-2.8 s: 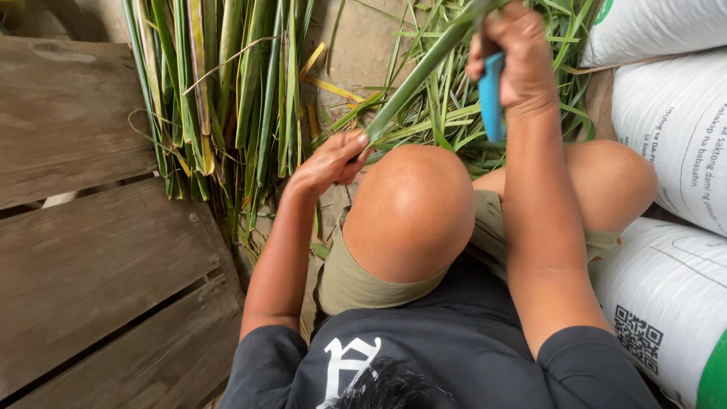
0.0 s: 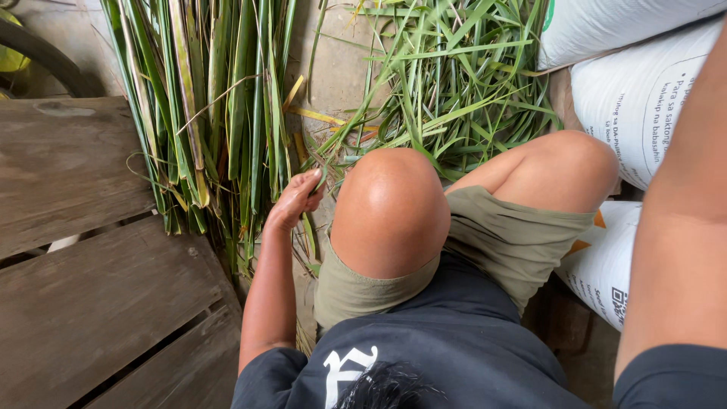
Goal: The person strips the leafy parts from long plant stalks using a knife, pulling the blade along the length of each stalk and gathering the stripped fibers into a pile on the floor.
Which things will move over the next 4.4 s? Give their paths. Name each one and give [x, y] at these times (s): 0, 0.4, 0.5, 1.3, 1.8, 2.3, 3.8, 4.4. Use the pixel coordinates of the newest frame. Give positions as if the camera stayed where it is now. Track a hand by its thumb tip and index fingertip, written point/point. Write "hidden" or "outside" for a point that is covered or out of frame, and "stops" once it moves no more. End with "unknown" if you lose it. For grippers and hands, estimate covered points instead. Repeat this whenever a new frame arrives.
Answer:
blue-handled knife: hidden outside [640, 24] [398, 120] [392, 120] [407, 112] [424, 102] [464, 70]
long palm leaf with thin yellow midrib: [318, 57] [304, 67] [300, 58] [367, 53] [366, 58] [388, 51] [283, 47] [388, 69]
left hand: [321, 170]/[319, 189] [302, 139]/[318, 157] [305, 116]/[322, 133] [365, 107]/[366, 95] [351, 105]/[368, 118] [357, 112]/[364, 116] [349, 39]/[339, 30] [369, 84]/[372, 64]

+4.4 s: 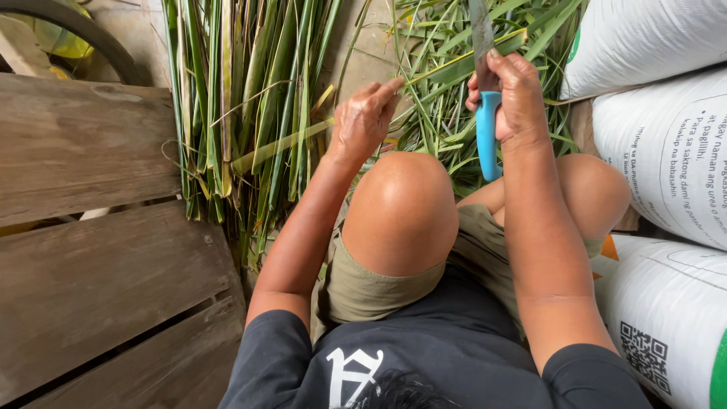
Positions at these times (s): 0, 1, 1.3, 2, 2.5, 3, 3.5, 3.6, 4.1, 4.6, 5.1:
blue-handled knife: [487, 89] [479, 90] [533, 64] [438, 121] [467, 94] [485, 84] [449, 106] [433, 118] [454, 109] [505, 74] [444, 116]
long palm leaf with thin yellow midrib: [415, 82] [434, 81] [397, 90] [423, 71] [436, 87] [405, 60] [418, 70] [417, 65] [424, 85] [419, 94] [418, 65]
left hand: [395, 95]/[400, 75] [381, 129]/[393, 125] [357, 134]/[367, 130] [403, 101]/[405, 109] [389, 131]/[388, 140] [388, 84]/[394, 95] [397, 94]/[409, 102] [398, 90]/[409, 100] [395, 115]/[393, 124] [369, 140]/[367, 153] [387, 97]/[397, 111]
right hand: [486, 53]/[486, 67] [465, 60]/[462, 34] [529, 40]/[535, 35] [424, 98]/[415, 70] [460, 67]/[455, 43] [497, 53]/[513, 22] [438, 84]/[431, 47] [424, 93]/[414, 59] [439, 91]/[431, 61] [503, 36]/[504, 41] [431, 92]/[416, 59]

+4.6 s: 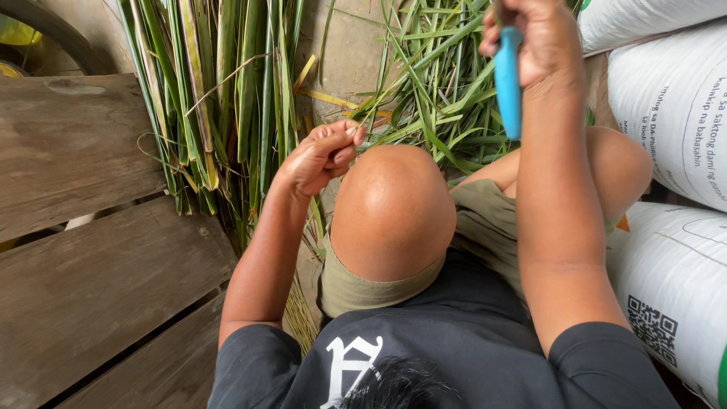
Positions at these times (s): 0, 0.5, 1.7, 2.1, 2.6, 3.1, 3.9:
blue-handled knife: [507, 36] [438, 96] [421, 108] [524, 37] [479, 64] [450, 82] [438, 104]
long palm leaf with thin yellow midrib: [409, 70] [405, 38] [397, 49] [401, 67] [374, 26] [390, 38] [443, 43]
left hand: [356, 128]/[356, 143] [372, 78]/[384, 93] [375, 91]/[375, 107] [337, 131]/[339, 144] [333, 24]/[338, 33] outside [414, 51]/[419, 46]
right hand: outside [421, 71]/[403, 30] [406, 88]/[386, 55] outside [466, 58]/[465, 41] [436, 62]/[446, 51] [419, 73]/[418, 57]

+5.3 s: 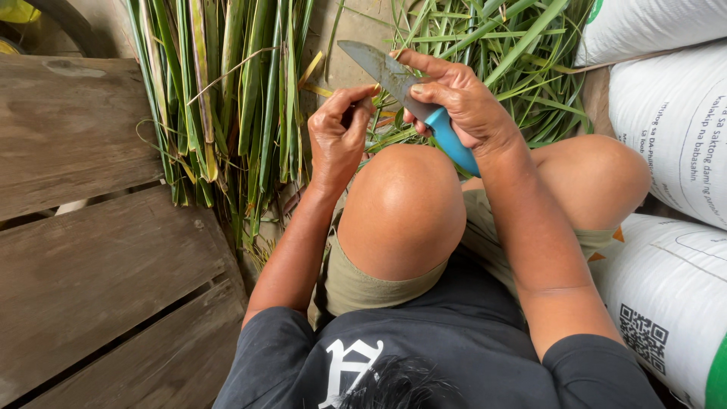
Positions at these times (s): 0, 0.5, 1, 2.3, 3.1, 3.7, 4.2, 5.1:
blue-handled knife: [425, 109] [455, 84] [451, 92] [454, 90] [535, 44] [444, 88] [618, 11] [522, 38]
long palm leaf with thin yellow midrib: [400, 55] [391, 58] [407, 60] [396, 74] [338, 63] [400, 64] [169, 250] hidden
left hand: [367, 101]/[376, 89] [360, 107]/[367, 98] [364, 116]/[371, 109] [342, 151]/[348, 141] [304, 156]/[309, 145] [365, 107]/[371, 98] [219, 224]/[214, 222] [309, 166]/[305, 158]
right hand: [410, 91]/[393, 56] [435, 64]/[421, 17] [437, 77]/[421, 35] [437, 69]/[421, 28] [509, 21]/[503, 33] [429, 65]/[417, 35] outside [520, 15]/outside

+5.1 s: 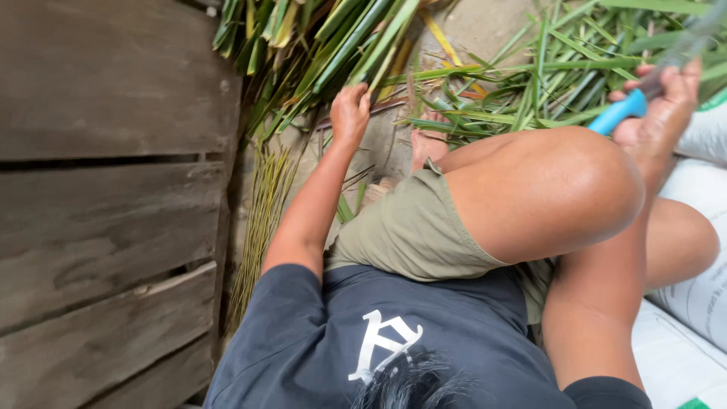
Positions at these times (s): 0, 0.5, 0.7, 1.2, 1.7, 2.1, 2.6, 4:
blue-handled knife: [645, 93] [625, 106] [617, 105] [590, 100] [647, 112] [625, 104] [609, 104] [668, 83]
narrow yellow-green palm leaf: [392, 48] outside outside outside [540, 63] [540, 63] [540, 63] hidden
broad green palm leaf: hidden hidden hidden hidden hidden outside outside [594, 58]
left hand: [366, 97]/[365, 87] [392, 57]/[399, 49] [405, 39]/[411, 30] [429, 24]/[437, 16] [424, 51]/[423, 37] [368, 17]/[372, 16] [446, 11]/[450, 3] [493, 80]/[500, 78]
right hand: [664, 71]/[687, 44] [640, 86]/[656, 59] [635, 82]/[651, 54] [602, 75]/[607, 47] [669, 93]/[690, 70] [647, 80]/[663, 55] [629, 76]/[639, 56] [705, 44]/[697, 52]

